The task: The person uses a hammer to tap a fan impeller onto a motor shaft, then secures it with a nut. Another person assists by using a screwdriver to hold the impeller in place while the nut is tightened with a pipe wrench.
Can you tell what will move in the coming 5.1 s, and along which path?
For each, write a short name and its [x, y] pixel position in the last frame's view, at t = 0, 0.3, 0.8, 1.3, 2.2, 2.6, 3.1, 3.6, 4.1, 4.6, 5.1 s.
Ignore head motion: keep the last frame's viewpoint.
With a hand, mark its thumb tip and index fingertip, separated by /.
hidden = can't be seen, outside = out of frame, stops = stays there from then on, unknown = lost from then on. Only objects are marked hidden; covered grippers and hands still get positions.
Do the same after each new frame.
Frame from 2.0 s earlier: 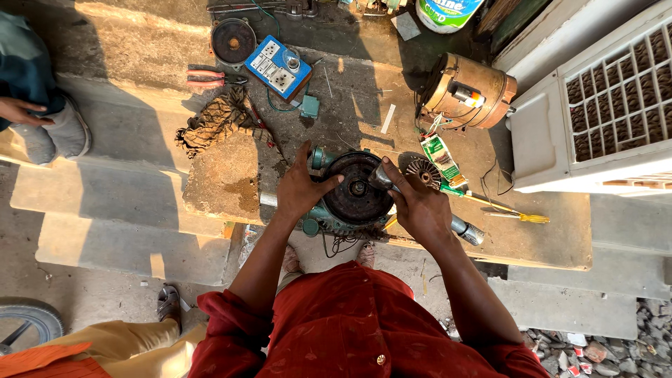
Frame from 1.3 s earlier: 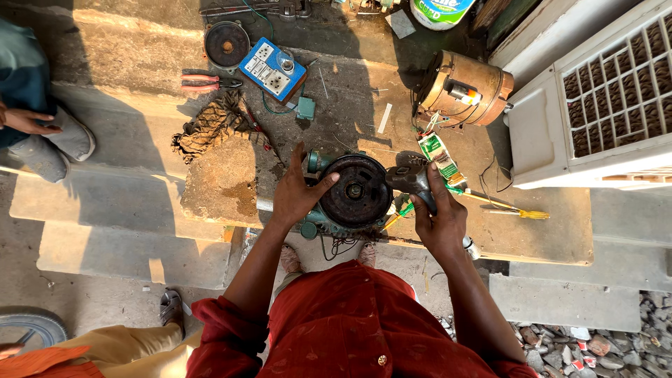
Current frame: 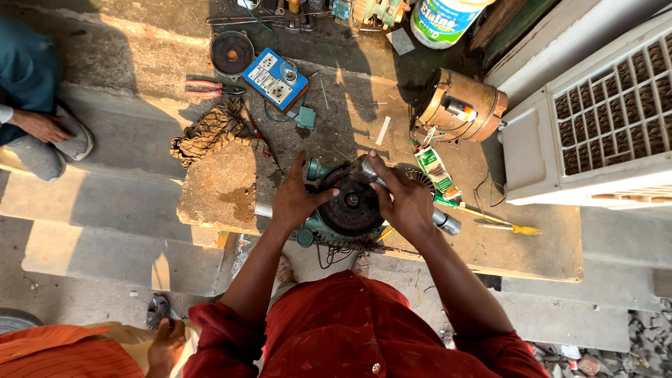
metal-handled hammer: [404, 193] [405, 198] [411, 222] [482, 237] [471, 228] stops
black finned fan impeller: [417, 182] [417, 182] [417, 182] [417, 182] [417, 182] [420, 181] [425, 176] [475, 176] [382, 198] [357, 196] [355, 196]
left hand: [338, 197]/[300, 155] [339, 196]/[299, 152] [336, 194]/[299, 150] [339, 193]/[304, 149] [334, 174]/[290, 145] [333, 170]/[287, 144] [335, 169]/[292, 145] [318, 173]/[293, 156] [375, 208]/[364, 184] [346, 209]/[321, 178] [342, 209]/[321, 174]
right hand: [371, 184]/[371, 152] [372, 190]/[366, 156] [382, 207]/[383, 173] [471, 226]/[510, 211] [459, 213]/[463, 191] [412, 202]/[416, 177] [416, 188]/[428, 169] [501, 173]/[501, 174] [419, 193]/[419, 195] [387, 192]/[385, 178] [383, 191]/[380, 175]

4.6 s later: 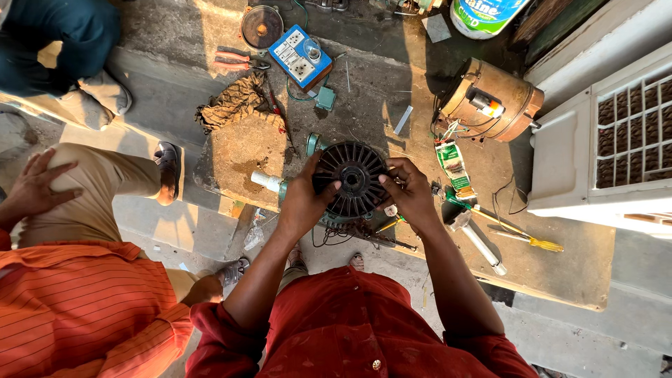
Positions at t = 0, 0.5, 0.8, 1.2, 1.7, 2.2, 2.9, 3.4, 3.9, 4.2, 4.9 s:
left hand: [336, 188]/[317, 154] [333, 188]/[317, 149] [332, 196]/[313, 152] [329, 200]/[305, 158] [326, 201]/[307, 161] [319, 191]/[309, 156] [345, 206]/[318, 153] [353, 203]/[331, 149] [354, 203]/[330, 148] [357, 204]/[332, 150] [367, 216]/[327, 139]
right hand: [382, 179]/[384, 165] [379, 178]/[380, 162] [377, 177]/[378, 161] [372, 160]/[370, 146] [361, 155]/[357, 141] [364, 160]/[363, 147] [354, 171]/[355, 149] [359, 170]/[351, 153] [357, 168]/[351, 150] [389, 169]/[386, 153] [456, 223]/[467, 212]

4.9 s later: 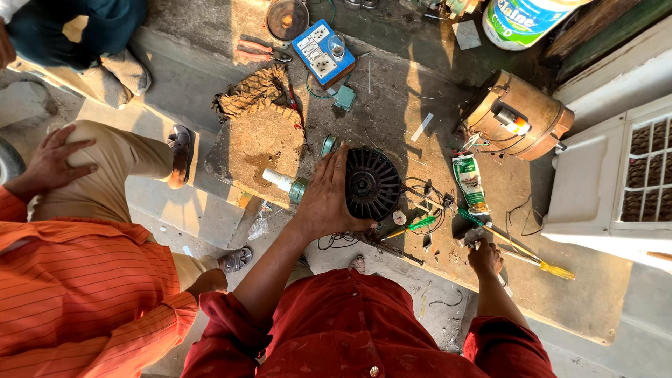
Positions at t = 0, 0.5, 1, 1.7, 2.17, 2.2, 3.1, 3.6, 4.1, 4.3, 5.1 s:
metal-handled hammer: [487, 257] [487, 255] [430, 214] [422, 226] [409, 214] [409, 216] [420, 225] [418, 210] [403, 206] [414, 216] [421, 231]
left hand: [374, 227]/[342, 143] [370, 233]/[342, 144] [368, 232]/[345, 148] [368, 232]/[346, 150] [366, 233]/[347, 150] stops
right hand: [464, 241]/[477, 230] [477, 240]/[496, 238] [406, 207]/[414, 172] [391, 213]/[385, 179] [379, 199]/[374, 163] [380, 199]/[375, 163] [390, 205]/[389, 170] [388, 189]/[386, 152] [373, 188]/[372, 151] [386, 195]/[387, 156] [397, 209]/[408, 174]

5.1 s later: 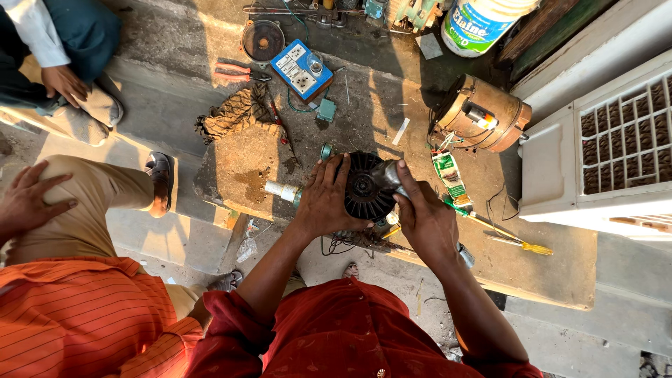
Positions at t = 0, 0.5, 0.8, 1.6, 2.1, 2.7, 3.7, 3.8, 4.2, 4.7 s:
metal-handled hammer: [422, 212] [413, 203] [412, 204] [417, 221] [419, 224] [419, 228] [414, 215] [415, 215] [418, 219] [419, 228]
left hand: [370, 226]/[343, 155] [368, 228]/[342, 156] [370, 228]/[342, 155] [370, 230]/[341, 157] [370, 229]/[340, 156] [344, 183]/[342, 153] stops
right hand: [396, 197]/[403, 162] [387, 186]/[389, 149] [385, 189]/[388, 152] [389, 203]/[390, 170] [390, 206]/[398, 170] [390, 210]/[392, 175] [385, 197]/[386, 161] [386, 195]/[390, 160] [390, 199]/[393, 164] [388, 211]/[390, 177]

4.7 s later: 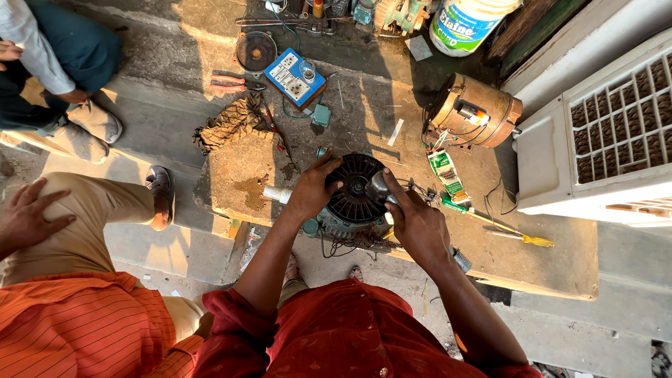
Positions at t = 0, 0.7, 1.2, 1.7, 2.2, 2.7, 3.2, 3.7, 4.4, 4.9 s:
metal-handled hammer: [418, 222] [403, 202] [416, 211] [443, 227] [475, 274] [472, 257] [474, 254] [459, 260] stops
left hand: [341, 187]/[340, 159] [341, 187]/[340, 159] [341, 185]/[340, 157] [337, 174]/[337, 152] [307, 152]/[314, 144] [317, 161]/[317, 150] [336, 168]/[333, 163] [339, 170]/[338, 166] [340, 171]/[339, 171] [349, 180]/[343, 174]
right hand: [387, 207]/[387, 174] [375, 186]/[374, 150] [388, 193]/[397, 155] [433, 217]/[471, 192] [465, 254]/[493, 251] [457, 245]/[475, 230] [456, 233]/[458, 225] [390, 202]/[403, 186] [336, 218]/[351, 161] [340, 214]/[353, 160]

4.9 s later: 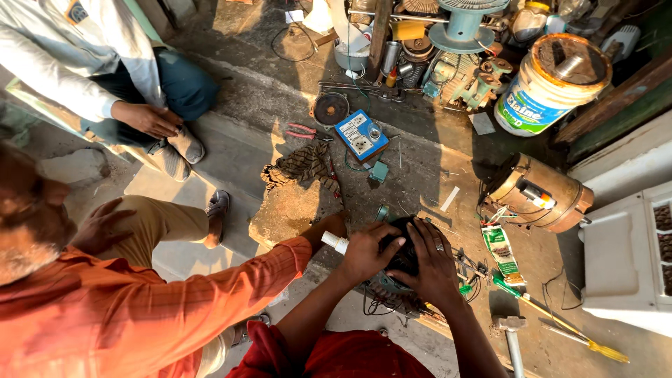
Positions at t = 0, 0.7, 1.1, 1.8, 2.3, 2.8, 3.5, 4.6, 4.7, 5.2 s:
black finned fan impeller: [407, 247] [400, 255] [400, 253] [403, 255] [407, 257] [407, 259] stops
small teal square cover: [378, 172] [378, 172] [378, 172] [378, 172] [378, 172] [378, 172] [378, 172] [405, 174] [405, 174] [421, 166]
left hand: [403, 241]/[398, 232] [381, 233]/[376, 210] [380, 239]/[380, 223] [384, 240]/[385, 226] [389, 244]/[389, 230] [384, 236]/[389, 227] [385, 248]/[390, 228] [372, 219]/[354, 202] [371, 219]/[354, 202] [379, 213]/[360, 199]
right hand: [387, 272]/[410, 221] [400, 272]/[436, 225] [391, 278]/[424, 236] [379, 285]/[418, 255] [376, 286]/[408, 255] [385, 304]/[406, 263] [417, 268]/[427, 250] [396, 185]/[408, 158] [398, 185]/[407, 159] [412, 184]/[414, 165]

